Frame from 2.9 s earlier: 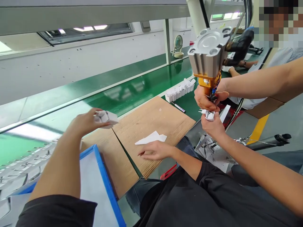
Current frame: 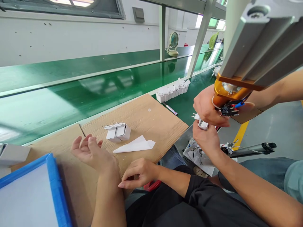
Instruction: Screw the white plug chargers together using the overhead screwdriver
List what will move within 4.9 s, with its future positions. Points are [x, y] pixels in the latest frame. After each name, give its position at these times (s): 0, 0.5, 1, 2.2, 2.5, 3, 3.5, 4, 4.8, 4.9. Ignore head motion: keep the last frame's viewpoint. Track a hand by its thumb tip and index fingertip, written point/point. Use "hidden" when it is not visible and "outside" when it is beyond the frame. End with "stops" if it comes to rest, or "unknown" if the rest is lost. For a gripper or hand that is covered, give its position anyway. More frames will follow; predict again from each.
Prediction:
white plug charger: [113, 133] [113, 133] [113, 133] [113, 133] [113, 133] [108, 134] [112, 134] [116, 134] [105, 138] [105, 138]
white plug charger: [123, 132] [123, 132] [123, 132] [123, 132] [123, 132] [119, 132] [128, 130] [140, 130] [139, 133] [137, 134]
left hand: [94, 140]/[82, 138] [96, 140]/[81, 138] [99, 140]/[85, 138] [109, 134]/[102, 133] [110, 133]/[101, 133] [124, 133]/[109, 129] unknown
right hand: [119, 186]/[123, 185] [119, 186]/[122, 185] [118, 190]/[123, 185] [121, 174]/[112, 178] [121, 175]/[113, 178] [122, 174]/[115, 178] [134, 130]/[127, 118] [145, 135]/[141, 119] [163, 125]/[169, 106] [171, 119]/[177, 105]

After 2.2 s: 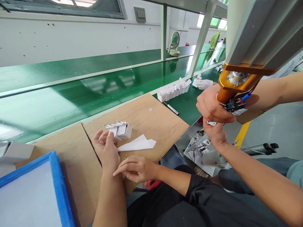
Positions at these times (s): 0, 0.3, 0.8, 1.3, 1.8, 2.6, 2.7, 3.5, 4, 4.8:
white plug charger: [114, 131] [114, 131] [110, 132] [115, 132] [119, 132] [109, 135] stops
white plug charger: [124, 131] [124, 131] [121, 131] [129, 129] [142, 129] [141, 132] [138, 132] [124, 136] [118, 140] [118, 140]
white plug charger: [212, 122] [212, 122] [212, 122] [212, 122] [212, 122] [212, 122] [212, 122] [156, 112] [150, 141] [147, 147]
left hand: [111, 132]/[104, 131] [112, 131]/[104, 131] [125, 131]/[111, 127] unknown
right hand: [123, 172]/[114, 176] [122, 172]/[115, 175] [124, 172]/[116, 175] [136, 129]/[129, 116] [147, 134]/[142, 118] [165, 122]/[171, 104] [173, 117]/[179, 102] [153, 119]/[154, 105] [166, 132]/[162, 126] [147, 145]/[147, 135]

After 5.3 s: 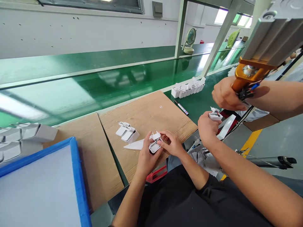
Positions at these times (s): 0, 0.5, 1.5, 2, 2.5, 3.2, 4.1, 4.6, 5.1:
left hand: [161, 146]/[151, 132] [161, 146]/[150, 131] [157, 149]/[155, 143] [155, 148]/[154, 137] [149, 152]/[146, 140] [153, 154]/[154, 145] [151, 153]/[154, 145] [151, 151]/[151, 144] [148, 149]/[145, 141]
right hand: [157, 142]/[157, 134] [155, 142]/[155, 130] [157, 144]/[158, 137] [155, 148]/[153, 142] [155, 151]/[152, 143] [157, 153]/[152, 146] unknown

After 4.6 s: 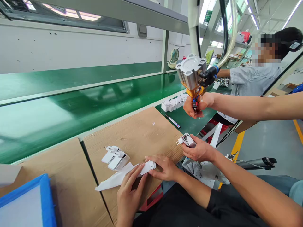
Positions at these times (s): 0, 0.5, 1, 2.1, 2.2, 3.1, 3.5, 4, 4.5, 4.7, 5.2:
white plug charger: [148, 167] [142, 165] [143, 165] [148, 153] [147, 152] outside outside hidden hidden hidden hidden
left hand: [145, 175]/[143, 166] [141, 173]/[137, 163] [141, 171]/[134, 162] [148, 162]/[146, 154] [149, 162]/[146, 154] outside outside outside unknown

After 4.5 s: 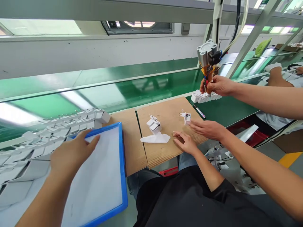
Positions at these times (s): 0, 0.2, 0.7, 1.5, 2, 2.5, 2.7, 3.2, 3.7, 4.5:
white plug charger: [187, 118] [187, 118] [187, 118] [174, 124] [170, 126] stops
orange and silver pneumatic screwdriver: [208, 66] [208, 66] [208, 66] [199, 74] [202, 71] [202, 77] [196, 75] [192, 79] [187, 81] [174, 89]
right hand: [175, 140]/[172, 133] [176, 139]/[173, 134] [186, 94]/[196, 82] [195, 92]/[198, 86] [201, 88]/[205, 83] [205, 93]/[207, 87] [198, 96]/[198, 88] [190, 106]/[189, 96] unknown

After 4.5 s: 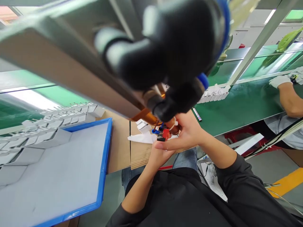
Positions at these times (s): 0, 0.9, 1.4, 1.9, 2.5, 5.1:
orange and silver pneumatic screwdriver: [137, 88] [137, 88] [137, 89] [155, 96] [142, 97] hidden
right hand: [150, 148]/[156, 125] [149, 150]/[162, 130] [147, 149]/[160, 130] [148, 154]/[157, 128] [138, 161]/[146, 131] [136, 159]/[136, 129]

